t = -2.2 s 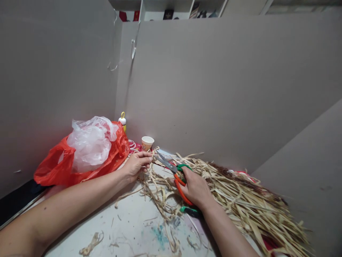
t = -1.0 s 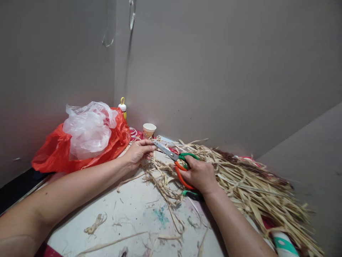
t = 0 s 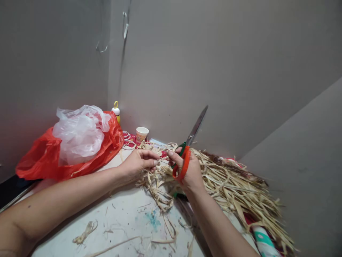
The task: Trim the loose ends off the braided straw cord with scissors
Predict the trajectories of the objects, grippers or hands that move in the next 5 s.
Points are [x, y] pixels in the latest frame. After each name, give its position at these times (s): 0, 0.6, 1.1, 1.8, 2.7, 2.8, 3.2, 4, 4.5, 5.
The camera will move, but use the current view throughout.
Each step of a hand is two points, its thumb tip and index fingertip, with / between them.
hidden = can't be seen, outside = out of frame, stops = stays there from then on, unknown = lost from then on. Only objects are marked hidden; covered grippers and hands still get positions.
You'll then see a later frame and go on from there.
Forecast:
scissors with orange and green handles: [188, 143] [196, 141] [171, 156] [165, 157] [164, 159] [165, 160] [178, 155] [198, 146] [250, 147] [295, 152]
braided straw cord: [158, 175] [151, 178] [144, 172] [145, 172] [144, 170] [145, 170] [147, 172] [156, 169] [158, 160] [151, 153]
left hand: [160, 164]/[161, 159] [164, 164]/[166, 166] [149, 153]/[148, 152] [147, 151]/[147, 149] [146, 151]/[146, 147] [146, 151]/[147, 147] [150, 153]/[149, 150] [161, 167]/[160, 161] [148, 162]/[153, 161] [132, 143]/[133, 142]
right hand: [168, 152]/[175, 152] [173, 150]/[180, 149] [166, 162]/[173, 162] [166, 165]/[173, 161] [164, 167]/[174, 165] [163, 167]/[173, 165] [168, 158]/[174, 162] [176, 150]/[183, 151] [214, 142]/[224, 148] [248, 140]/[253, 150]

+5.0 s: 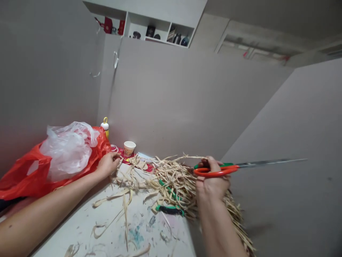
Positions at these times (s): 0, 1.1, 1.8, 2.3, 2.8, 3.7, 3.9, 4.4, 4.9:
scissors with orange and green handles: [237, 166] [178, 132] [215, 108] [253, 96] [252, 176] [177, 253] [180, 249] [174, 249] [172, 251]
braided straw cord: [137, 168] [140, 178] [133, 189] [152, 184] [149, 193] [141, 211] stops
left hand: [120, 158]/[122, 157] [144, 175]/[141, 172] [190, 234]/[199, 213] [212, 212]/[228, 219] [173, 174]/[163, 180] [140, 217]/[140, 218] [140, 217]/[137, 221] [141, 222]/[141, 221] [141, 224]/[141, 223]
right hand: [209, 157]/[214, 164] [166, 136]/[170, 142] [213, 95]/[204, 108] [246, 76]/[238, 96] [224, 182]/[223, 193] outside outside outside outside

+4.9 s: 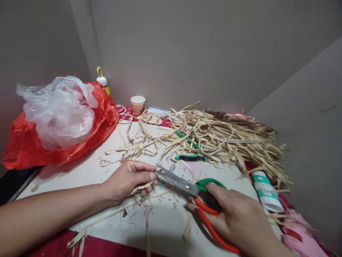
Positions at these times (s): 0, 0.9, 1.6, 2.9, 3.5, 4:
scissors with orange and green handles: [193, 190] [193, 192] [209, 185] [195, 188] stops
left hand: [159, 176]/[159, 174] [157, 175]/[155, 175] [156, 174]/[158, 167] stops
right hand: [194, 203]/[206, 198] [193, 206]/[211, 206] [202, 200]/[214, 202] [195, 203]/[208, 198] [197, 200]/[213, 201] [198, 202]/[215, 205]

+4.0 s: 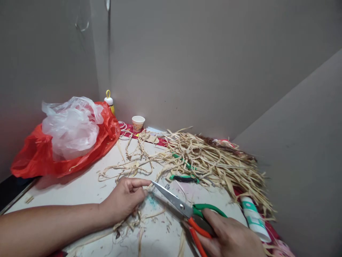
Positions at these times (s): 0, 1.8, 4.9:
scissors with orange and green handles: [187, 211] [188, 209] [181, 162]
braided straw cord: [151, 186] [146, 177] [147, 184]
left hand: [150, 192]/[152, 186] [147, 177]/[149, 176] [147, 189]/[147, 184]
right hand: [191, 226]/[207, 230] [192, 223]/[201, 225] [162, 167]/[168, 168]

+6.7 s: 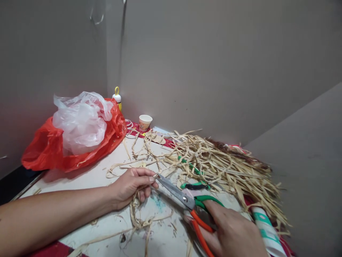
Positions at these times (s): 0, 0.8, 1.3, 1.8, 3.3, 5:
scissors with orange and green handles: [190, 203] [189, 205] [196, 206] [196, 208] stops
left hand: [157, 180]/[156, 177] [156, 182]/[157, 179] [155, 179]/[157, 178] [158, 184]/[159, 178] [160, 188]/[157, 184] [153, 184]/[155, 182]
right hand: [192, 218]/[206, 217] [191, 219]/[207, 223] [197, 219]/[207, 217] [199, 222]/[205, 218] [198, 222]/[207, 215] [199, 225]/[207, 217]

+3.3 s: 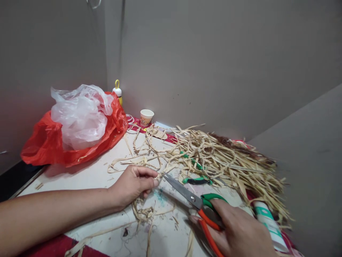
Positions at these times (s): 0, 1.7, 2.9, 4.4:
left hand: [161, 183]/[159, 179] [155, 179]/[157, 177] [151, 181]/[157, 183] [158, 178]/[153, 170]
right hand: [200, 216]/[208, 209] [200, 218]/[208, 210] [200, 219]/[215, 218] [194, 224]/[200, 215]

